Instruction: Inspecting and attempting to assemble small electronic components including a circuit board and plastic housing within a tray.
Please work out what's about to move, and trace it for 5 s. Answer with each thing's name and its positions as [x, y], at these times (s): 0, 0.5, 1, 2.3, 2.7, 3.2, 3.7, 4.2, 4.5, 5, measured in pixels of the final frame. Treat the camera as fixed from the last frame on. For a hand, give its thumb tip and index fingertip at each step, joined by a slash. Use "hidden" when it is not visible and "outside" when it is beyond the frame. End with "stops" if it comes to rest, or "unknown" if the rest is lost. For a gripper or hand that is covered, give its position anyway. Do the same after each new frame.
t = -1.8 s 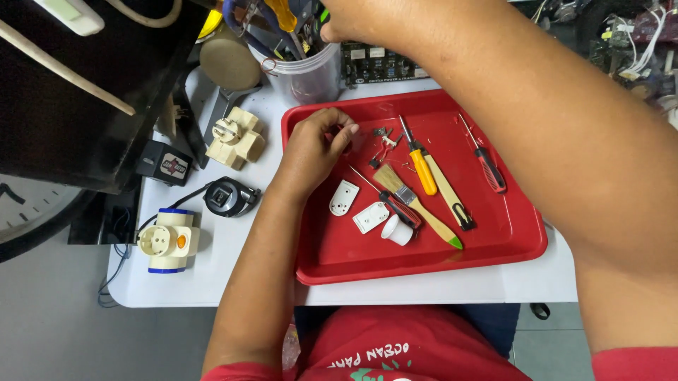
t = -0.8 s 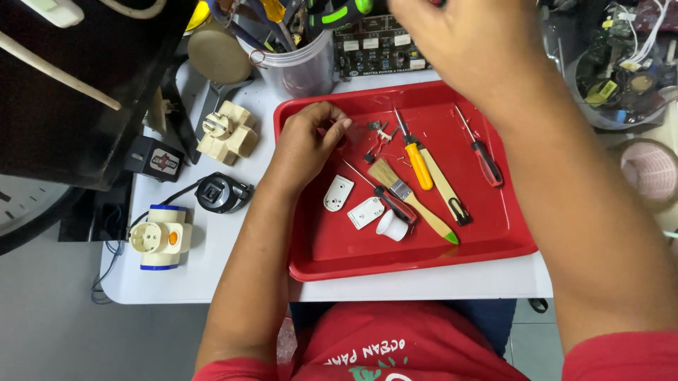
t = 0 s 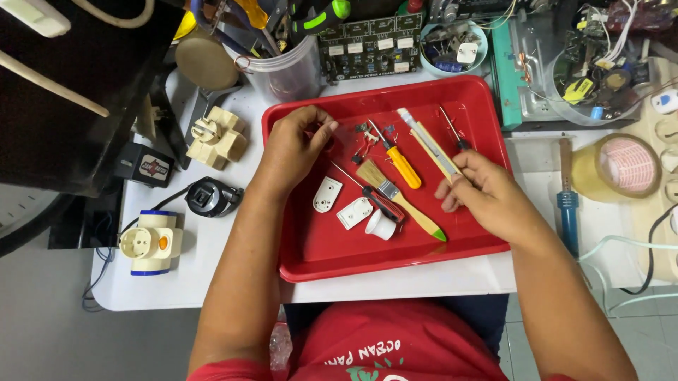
cream utility knife: [431, 147] [486, 142] [484, 136] hidden [289, 54] stops
yellow-handled screwdriver: [399, 162] [399, 162] [399, 162] [399, 162] [399, 162] [398, 162] [380, 180] [391, 205] [392, 212] [392, 212]
wooden paintbrush with green tip: [400, 200] [400, 200] [400, 200] [400, 200] [400, 200] [400, 200] [396, 207] [393, 226] stops
left hand: [335, 128]/[334, 128] [335, 127]/[333, 128] [335, 128]/[332, 129] [319, 113]/[316, 124] [321, 113]/[318, 122] [335, 126]/[332, 125] [337, 148]/[337, 135] [341, 152]/[342, 139] [341, 150]/[341, 138] [334, 130]/[331, 140]
right hand: [455, 179]/[442, 176] [496, 147]/[468, 170] [489, 153]/[468, 167] unknown

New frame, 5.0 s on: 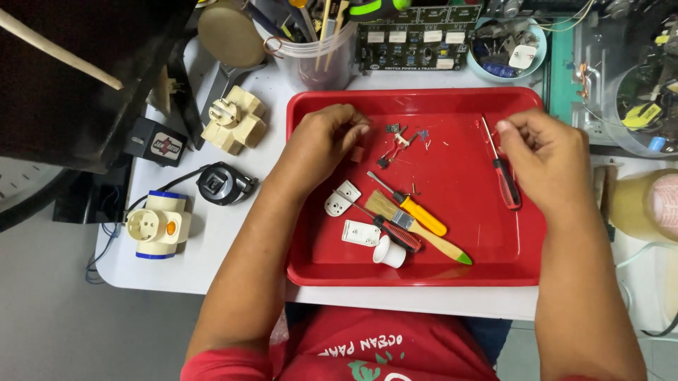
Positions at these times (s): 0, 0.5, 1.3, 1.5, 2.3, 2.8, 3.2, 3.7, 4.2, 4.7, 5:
red plastic tray: [417, 188] [420, 205] stops
plug pins with wired switch: [397, 144] [397, 144] [397, 144] [397, 144] [395, 169] [426, 144] [448, 137] [452, 158] [428, 172] [425, 168] hidden
copper wire coil: [357, 155] [357, 155] [357, 155] [357, 155] [365, 166] [369, 174] [382, 177] [401, 203] stops
left hand: [365, 129]/[361, 139] [369, 145]/[371, 138] [343, 169]/[343, 164] [341, 169]/[338, 163] [358, 181]/[359, 163] [365, 177]/[366, 161] [373, 179]/[372, 163] [386, 170]/[393, 151] [372, 153]/[376, 141] [356, 118]/[360, 126] [358, 120]/[360, 125]
right hand: [500, 130]/[495, 136] [456, 174]/[452, 172] [492, 181]/[486, 188] [483, 189]/[476, 197] [423, 168]/[411, 155] [435, 145]/[434, 142] [453, 135]/[443, 139] [451, 154]/[443, 150] [431, 167]/[426, 169] [423, 171]/[419, 160] [382, 197]/[370, 179]

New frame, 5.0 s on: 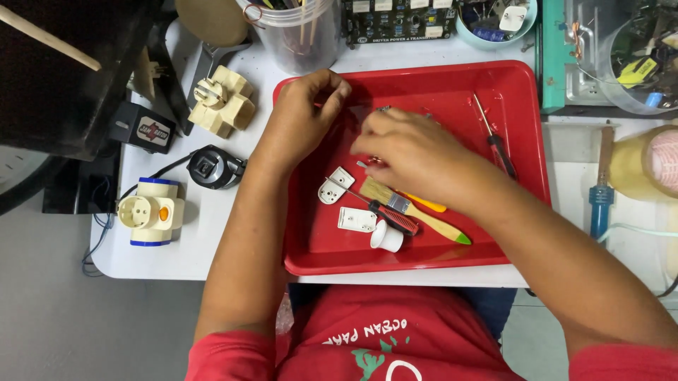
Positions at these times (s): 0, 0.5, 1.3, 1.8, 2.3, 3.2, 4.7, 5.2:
white plug housing half: [335, 185] [339, 152] [349, 95] [342, 86] [327, 70] [338, 77] [404, 86] [411, 91]
white plug housing half with label: [357, 220] [357, 220] [357, 220] [391, 168] [432, 105] [432, 75] [434, 86] [421, 99]
left hand: [344, 92]/[347, 97] [349, 91]/[346, 102] [354, 102]/[359, 108] [349, 86]/[340, 88] [335, 71]/[346, 51] [329, 63]/[355, 67] [409, 118]/[415, 67] [411, 122]/[415, 76]
right hand: [374, 171]/[361, 153] [366, 146]/[360, 146] [372, 182]/[378, 164] [351, 223]/[341, 222] [436, 77]/[412, 72] [436, 70]/[428, 51] [431, 108]/[442, 52] [418, 126]/[422, 84]

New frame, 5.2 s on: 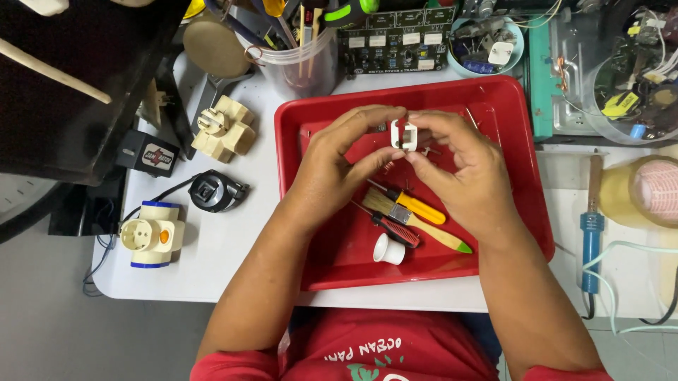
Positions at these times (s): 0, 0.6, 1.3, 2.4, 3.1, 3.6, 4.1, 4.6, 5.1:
white plug housing half: [396, 134] [402, 142] [403, 141] [394, 138] [387, 132] [384, 128] [368, 115] stops
white plug housing half with label: [410, 135] [434, 137] [418, 141] [401, 135] [393, 130] [391, 128] [376, 113] [368, 109] [372, 108]
left hand: [401, 156]/[404, 114] [407, 163]/[412, 120] [407, 164]/[411, 117] [381, 124]/[387, 113] [390, 139]/[387, 105] [403, 147]/[388, 107] [386, 134]/[364, 102] [381, 125]/[364, 90] [383, 128]/[365, 89]
right hand: [409, 157]/[411, 120] [457, 128]/[445, 124] [433, 131]/[423, 148] [399, 149]/[401, 122] [399, 148]/[397, 119] [395, 154]/[398, 120] [440, 127]/[436, 105] [429, 166]/[433, 140] [425, 171]/[434, 157]

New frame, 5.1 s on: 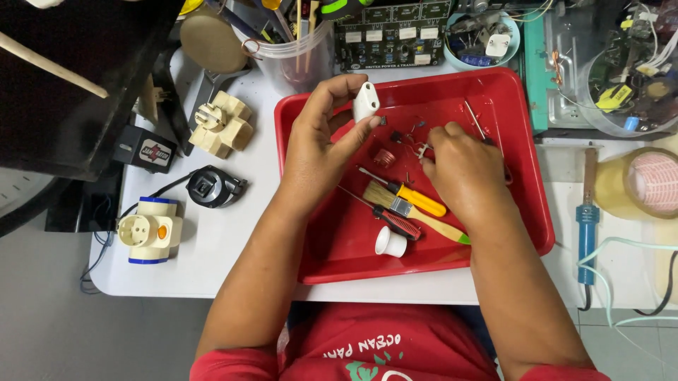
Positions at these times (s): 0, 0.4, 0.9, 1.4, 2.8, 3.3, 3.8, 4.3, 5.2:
plug pins with wired switch: [417, 146] [419, 135] [421, 113] [422, 112] [456, 120] [457, 134] [427, 150] [437, 141] [455, 123]
white plug housing half: [363, 104] [365, 105] [365, 104] [365, 103] [367, 112] [375, 121] [385, 142] [375, 123] [376, 119]
white plug housing half with label: [371, 99] [372, 102] [372, 101] [373, 101] [373, 112] [382, 121] [392, 143] [418, 138] [416, 157]
left hand: [382, 120]/[364, 80] [381, 121]/[366, 83] [382, 119]/[367, 85] [380, 120]/[367, 84] [359, 109]/[371, 81] [371, 120]/[381, 93] [388, 144]/[396, 114] [377, 125]/[379, 98] [370, 120]/[380, 91]
right hand: [424, 164]/[433, 151] [421, 156]/[432, 133] [421, 135]/[431, 104] [425, 132]/[432, 101] [479, 109]/[466, 110] [443, 126]/[434, 105] [386, 172]/[396, 112] [414, 166]/[420, 118] [441, 125]/[433, 111]

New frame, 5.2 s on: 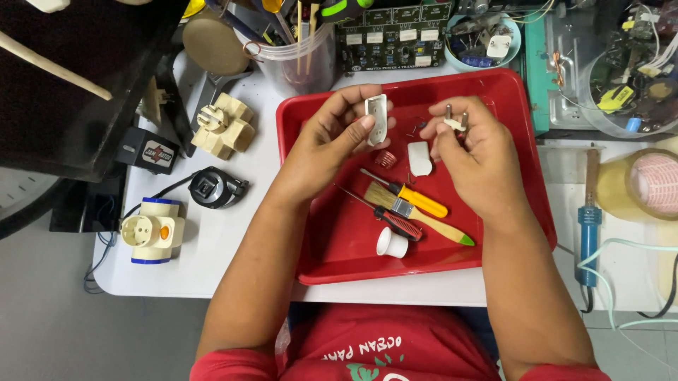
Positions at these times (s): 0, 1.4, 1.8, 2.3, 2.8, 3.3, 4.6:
plug pins with wired switch: [454, 124] [426, 109] [422, 113] [409, 111] [407, 110] [384, 116] [380, 113]
right hand: [441, 125]/[433, 112] [440, 130]/[437, 120] [432, 138]/[428, 130] [422, 151]/[417, 132] [423, 147]/[417, 127] [405, 154]/[405, 138] [403, 147]/[409, 133]

